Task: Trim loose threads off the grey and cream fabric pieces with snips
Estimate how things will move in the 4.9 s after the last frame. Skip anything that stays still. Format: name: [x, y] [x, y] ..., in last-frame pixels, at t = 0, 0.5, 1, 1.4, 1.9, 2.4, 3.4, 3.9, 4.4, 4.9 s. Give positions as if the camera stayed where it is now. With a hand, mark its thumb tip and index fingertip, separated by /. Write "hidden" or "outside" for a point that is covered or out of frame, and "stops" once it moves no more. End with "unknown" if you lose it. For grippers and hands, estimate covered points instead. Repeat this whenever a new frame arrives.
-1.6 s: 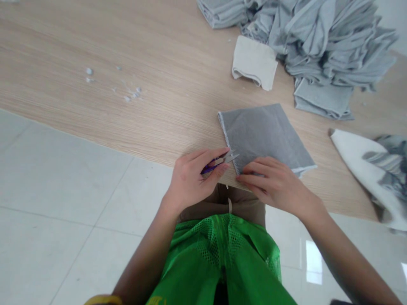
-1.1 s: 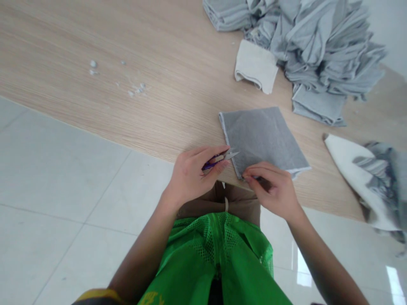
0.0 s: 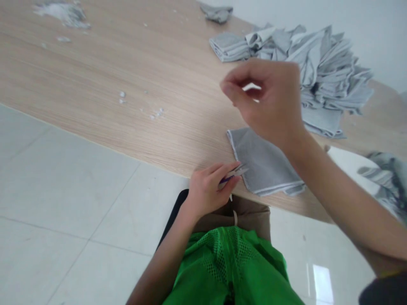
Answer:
right hand: [223, 88]/[219, 95] [159, 85]/[172, 96] [266, 189]/[262, 185] [249, 192]/[242, 191] [254, 189]/[247, 190] [260, 179]/[259, 185] [192, 96]/[194, 105] [158, 85]/[163, 89] [257, 196]/[250, 192] [256, 195]/[243, 187]

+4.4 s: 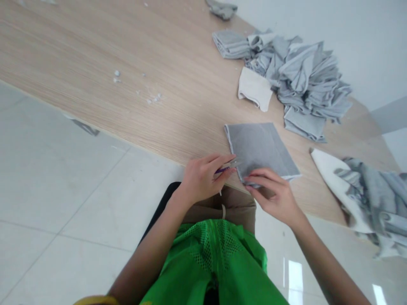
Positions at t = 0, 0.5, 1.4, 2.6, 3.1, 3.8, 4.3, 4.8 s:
purple thread snips: [226, 166] [227, 167] [228, 170] [244, 174] [245, 175] [243, 176] [244, 175] [241, 174]
left hand: [232, 171]/[234, 157] [232, 170]/[235, 156] [234, 173]/[238, 158] [237, 175]/[239, 178] stops
right hand: [249, 187]/[243, 183] [247, 187]/[236, 178] [250, 180]/[242, 178] [247, 180]/[246, 179] [250, 180]/[247, 181] [253, 177]/[252, 181] [257, 178]/[254, 183] [271, 180]/[268, 183]

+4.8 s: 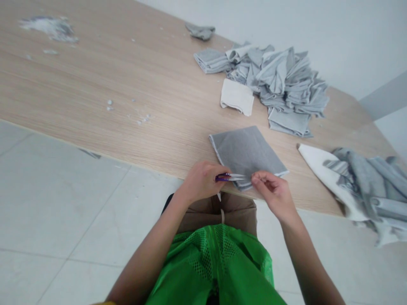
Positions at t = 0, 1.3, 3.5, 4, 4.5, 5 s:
purple thread snips: [229, 177] [229, 178] [227, 178] [225, 175] [223, 175] [221, 174]
left hand: [223, 180]/[229, 179] [222, 180]/[231, 180] [220, 178]/[230, 176] [220, 175]/[228, 173] [219, 175]/[227, 172] [220, 174]/[226, 171]
right hand: [255, 179]/[254, 183] [246, 179]/[244, 181] unknown

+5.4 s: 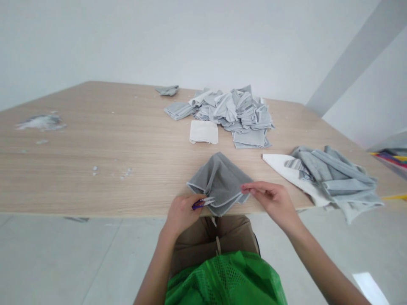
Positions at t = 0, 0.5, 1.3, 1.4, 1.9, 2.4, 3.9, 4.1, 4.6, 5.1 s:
long white thread: hidden hidden [223, 195] [228, 194] [260, 187] [266, 188] [246, 188] stops
right hand: [248, 190]/[242, 188] [214, 204]/[209, 200] [235, 191]/[234, 196] [243, 189]/[241, 192] [298, 185]/[296, 185] [310, 186]/[310, 186] [292, 166]/[295, 166] stops

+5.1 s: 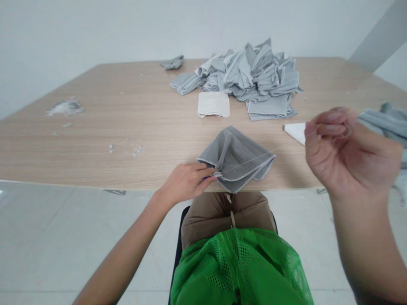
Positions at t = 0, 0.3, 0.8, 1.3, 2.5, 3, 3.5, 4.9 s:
purple thread snips: [211, 175] [210, 175] [166, 205] [167, 216] [161, 216] [164, 204] [197, 159] [198, 162]
long white thread: [264, 154] [343, 135] [301, 101] outside hidden hidden hidden hidden
left hand: [215, 180]/[214, 174] [212, 178]/[213, 175] [174, 203]/[178, 195] [169, 216]/[177, 207] [162, 215]/[169, 208] [160, 211]/[174, 203] [199, 162]/[206, 154] [196, 164]/[205, 158]
right hand: [337, 119]/[351, 114] [340, 119]/[347, 116] [294, 78]/[309, 78] outside [94, 103]/[94, 105] [213, 155]/[210, 150] [228, 181]/[225, 173] [238, 183]/[231, 183]

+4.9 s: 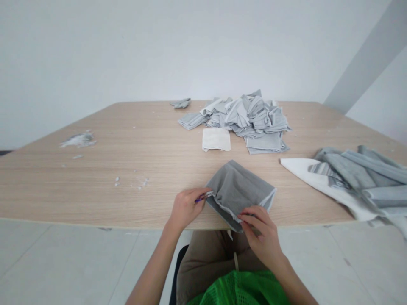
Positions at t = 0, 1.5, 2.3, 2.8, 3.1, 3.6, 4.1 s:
purple thread snips: [203, 197] [196, 195] [193, 192] [196, 194] [200, 198] [207, 208] [197, 196]
folded grey fabric piece: [239, 192] [241, 199] [241, 204] [242, 203] [242, 201] [241, 200] [240, 207]
left hand: [202, 198]/[211, 192] [201, 193]/[206, 189] [200, 188]/[203, 188] [203, 190]/[206, 191] [202, 199]/[209, 194] [206, 207]/[217, 204] [203, 195]/[208, 196]
right hand: [244, 220]/[237, 220] [263, 230]/[255, 228] [266, 238]/[259, 237] [258, 237]/[250, 235] [245, 244]/[238, 226] [236, 231]/[229, 226] [248, 246]/[236, 241]

